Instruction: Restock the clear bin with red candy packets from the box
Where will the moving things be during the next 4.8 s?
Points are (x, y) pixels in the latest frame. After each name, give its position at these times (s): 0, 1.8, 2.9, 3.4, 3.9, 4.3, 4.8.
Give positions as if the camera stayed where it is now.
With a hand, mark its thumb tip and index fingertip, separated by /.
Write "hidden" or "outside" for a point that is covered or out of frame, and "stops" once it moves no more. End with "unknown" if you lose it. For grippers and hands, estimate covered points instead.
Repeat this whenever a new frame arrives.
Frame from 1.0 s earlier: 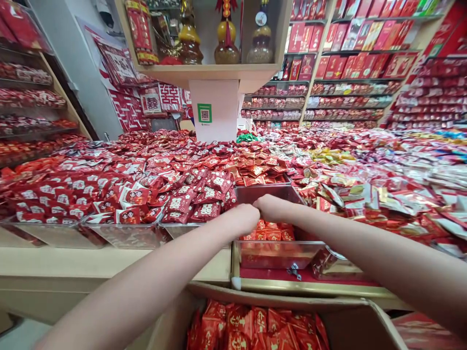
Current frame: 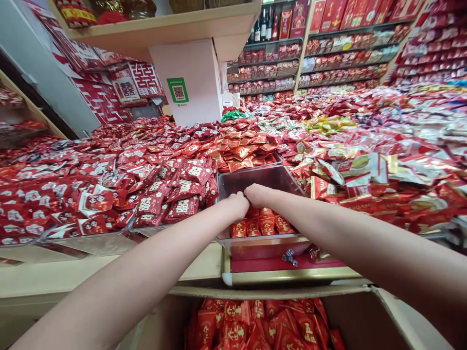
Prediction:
left hand: (245, 215)/(245, 205) (255, 219)/(256, 211) (247, 208)/(245, 204) (257, 202)/(254, 200) outside outside/(239, 332) (232, 317)/(238, 301)

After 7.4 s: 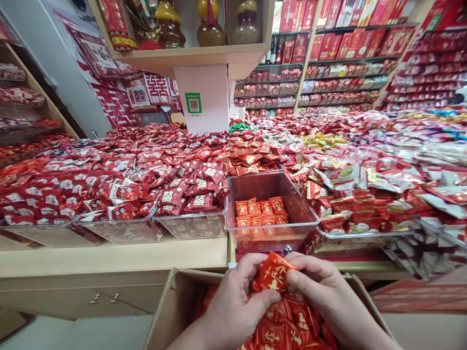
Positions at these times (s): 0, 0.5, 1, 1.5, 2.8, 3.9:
handful of red candy packets: (271, 274) hidden hidden hidden hidden (244, 254)
red candy packet: (276, 271) (280, 255) (238, 203) (242, 201) (242, 208) hidden
left hand: (278, 295)/(276, 259) (274, 297)/(265, 247) (269, 307)/(279, 278) (270, 311)/(283, 289) (274, 312)/(281, 296) (256, 267)/(258, 249)
right hand: (287, 275)/(285, 283) (292, 241)/(292, 248) (235, 198)/(238, 200) (240, 195)/(243, 197) (243, 203)/(247, 200) (260, 243)/(268, 251)

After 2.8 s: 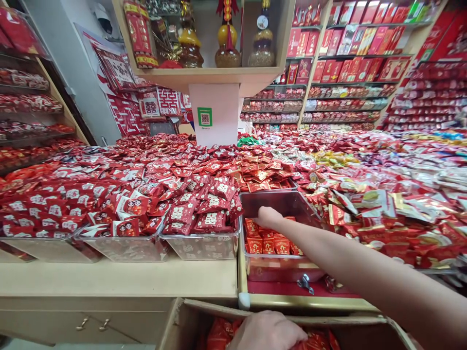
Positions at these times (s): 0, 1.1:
left hand: outside/(307, 344) (292, 315)/(286, 285)
right hand: (254, 220)/(258, 217) (296, 283)/(303, 293)

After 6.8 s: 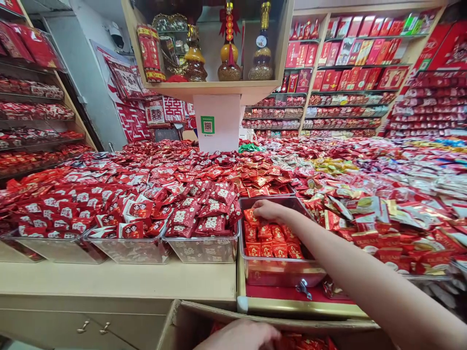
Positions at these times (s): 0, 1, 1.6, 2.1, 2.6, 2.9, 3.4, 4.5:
handful of red candy packets: hidden (227, 280) (218, 272) (223, 262) (223, 260) (225, 260) (227, 266) (263, 300)
red candy packet: hidden hidden hidden hidden hidden (253, 233) (261, 216) (275, 288)
left hand: outside/(281, 344) (241, 271)/(245, 266) (238, 266)/(236, 256) (233, 268)/(232, 260) (228, 262)/(230, 255) (230, 261)/(232, 255) (231, 268)/(227, 251) (277, 307)/(264, 292)

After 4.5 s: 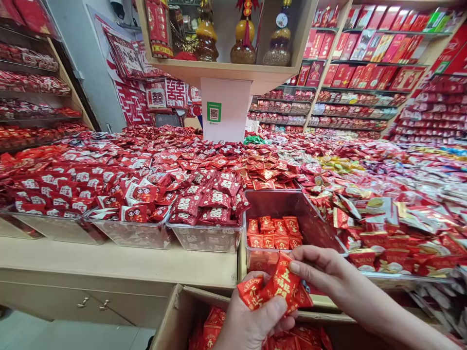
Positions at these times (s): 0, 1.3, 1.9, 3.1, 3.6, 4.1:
handful of red candy packets: (270, 290) (275, 296) (274, 295) (273, 292) (264, 282) (267, 292)
red candy packet: (284, 279) (266, 227) (267, 230) hidden hidden hidden
left hand: (287, 298)/(269, 282) (286, 296)/(271, 288) (286, 297)/(272, 286) (285, 293)/(271, 285) (274, 288)/(261, 272) (282, 300)/(266, 280)
right hand: (291, 266)/(289, 267) (265, 226)/(262, 221) (274, 235)/(264, 223) (253, 228)/(254, 222) (261, 215)/(262, 215) (296, 281)/(286, 261)

